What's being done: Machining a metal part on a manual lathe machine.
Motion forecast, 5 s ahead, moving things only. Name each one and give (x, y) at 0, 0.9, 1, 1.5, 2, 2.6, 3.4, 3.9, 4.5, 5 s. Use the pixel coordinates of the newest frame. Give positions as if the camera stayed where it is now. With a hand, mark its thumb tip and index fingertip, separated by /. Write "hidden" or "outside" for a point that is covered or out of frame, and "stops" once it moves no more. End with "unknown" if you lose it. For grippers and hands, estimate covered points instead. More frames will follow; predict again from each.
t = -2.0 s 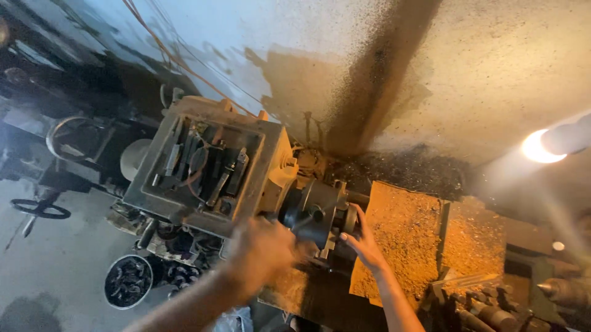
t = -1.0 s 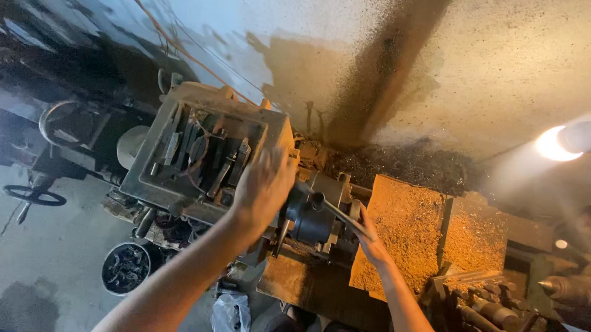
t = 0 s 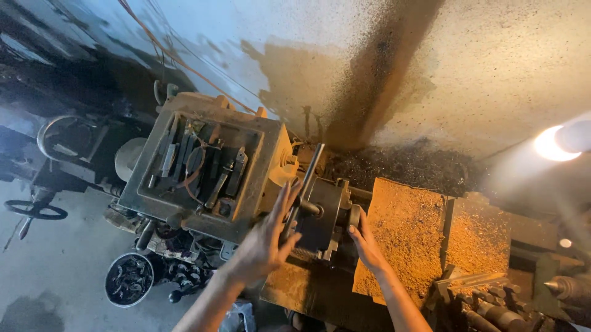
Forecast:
T-handle chuck key: (303, 194) (319, 197) (319, 197) (312, 193) (312, 197) (312, 192) (305, 203) (274, 288) (281, 304) (338, 161)
round metal workpiece: (354, 218) (352, 214) (351, 213) (347, 206) (349, 214) stops
lathe chuck: (320, 218) (320, 218) (320, 218) (320, 218) (320, 218) (320, 218) (313, 228) (308, 218) (311, 223) (311, 223)
left hand: (300, 236)/(290, 185) (320, 215)/(315, 197) (318, 217)/(312, 192) (309, 214)/(305, 190) (294, 207)/(295, 202) (288, 188)/(281, 187) (304, 199)/(291, 195) (263, 282)/(264, 279) (267, 318)/(267, 301) (241, 277)/(238, 267)
right hand: (351, 227)/(359, 207) (349, 223)/(360, 203) (348, 223)/(360, 203) (355, 216)/(360, 195) (316, 205)/(337, 189) (327, 194)/(339, 198) (295, 218)/(313, 204) (284, 300)/(283, 280) (301, 303)/(311, 291) (334, 160)/(345, 158)

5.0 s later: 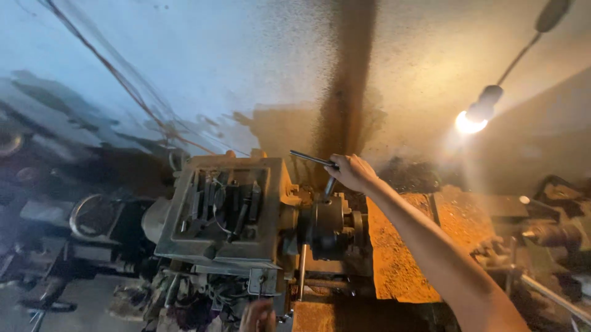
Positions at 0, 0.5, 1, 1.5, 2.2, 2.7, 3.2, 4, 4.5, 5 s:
T-handle chuck key: (330, 168) (326, 177) (314, 187) (317, 188) (318, 190) (319, 192) (322, 194) (321, 300) (312, 265) (338, 261)
right hand: (326, 167)/(334, 165) (314, 182)/(315, 171) (314, 191)/(319, 180) (319, 193)/(337, 191) (317, 195)/(332, 195) (318, 195)/(337, 197) (318, 197)/(343, 202) outside unknown

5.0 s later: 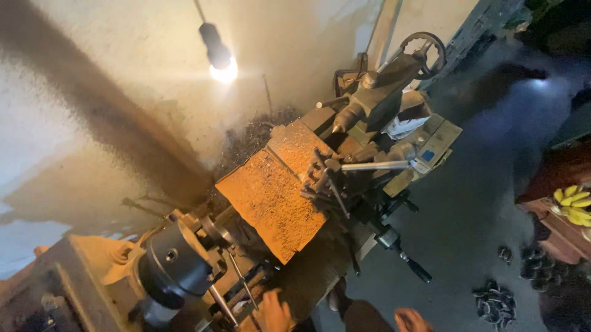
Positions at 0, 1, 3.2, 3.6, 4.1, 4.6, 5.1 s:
square tool post with cutting tools: (323, 175) (323, 175) (323, 175) (323, 175) (331, 165) (329, 171) (328, 165)
steel tool post locking lever: (375, 166) (373, 165) (394, 161) (373, 157) (335, 101) (331, 117) (331, 117)
left hand: (284, 302)/(276, 289) (320, 173)/(301, 143) (252, 287)/(249, 296) (304, 229)/(291, 220) (323, 131)/(324, 130) (336, 183)/(317, 179) (332, 165)/(311, 144)

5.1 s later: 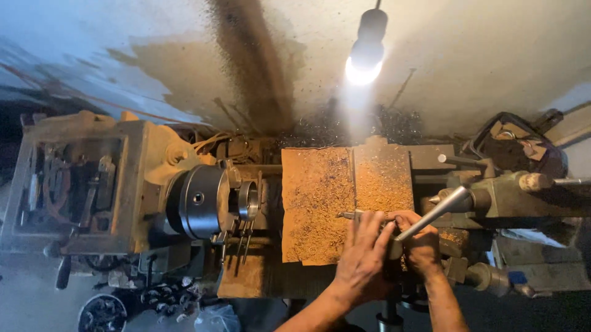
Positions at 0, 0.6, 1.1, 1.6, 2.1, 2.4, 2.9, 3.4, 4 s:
steel tool post locking lever: (431, 214) (431, 214) (431, 214) (431, 214) (431, 214) (431, 214) (431, 214) (431, 214) (422, 277)
left hand: (388, 256)/(386, 225) (400, 257)/(389, 224) (396, 249)/(390, 223) (396, 249)/(389, 222) (399, 251)/(389, 224) (400, 253)/(387, 223) (396, 247)/(387, 223) (402, 253)/(387, 219) (402, 262)/(379, 223)
right hand: (399, 217)/(391, 217) (396, 213)/(389, 213) (397, 213)/(391, 212) (397, 212)/(391, 213) (396, 212)/(390, 211) (395, 213)/(390, 211) (394, 212)/(389, 211) (399, 208)/(401, 208) (422, 288)/(441, 302)

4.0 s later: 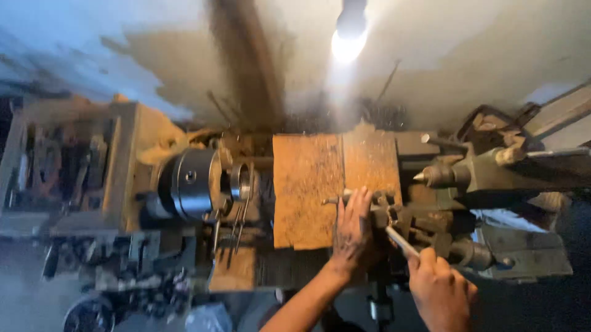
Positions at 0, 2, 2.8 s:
square tool post with cutting tools: (374, 214) (359, 219) (359, 219)
steel tool post locking lever: (408, 249) hidden (396, 237)
left hand: (388, 233)/(364, 194) (153, 241)/(123, 235) (171, 225)/(129, 236)

